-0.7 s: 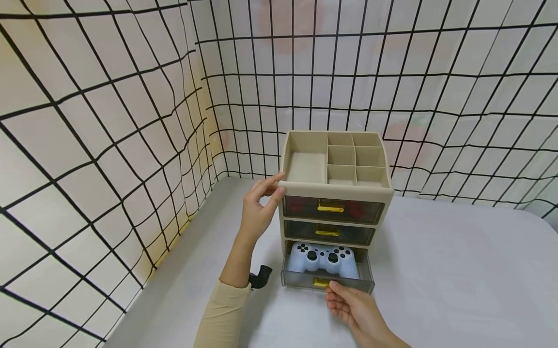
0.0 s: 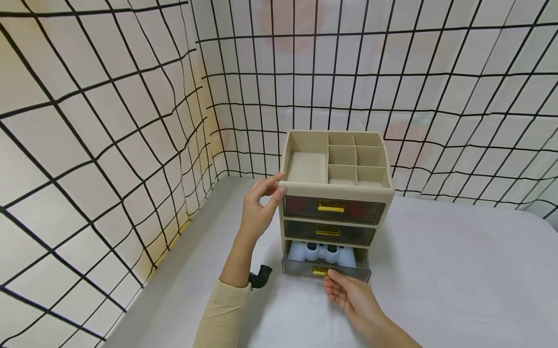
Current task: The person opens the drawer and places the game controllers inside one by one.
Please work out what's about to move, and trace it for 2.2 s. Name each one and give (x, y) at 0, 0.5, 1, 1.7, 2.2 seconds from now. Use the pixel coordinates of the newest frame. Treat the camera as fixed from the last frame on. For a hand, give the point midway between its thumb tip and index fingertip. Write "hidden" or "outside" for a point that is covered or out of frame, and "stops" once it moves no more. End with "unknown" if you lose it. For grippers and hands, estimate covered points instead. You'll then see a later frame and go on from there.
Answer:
translucent gray drawer with gold handle: (326, 270) (326, 262) (325, 254) stops
right hand: (329, 272) (330, 263) (330, 254) stops

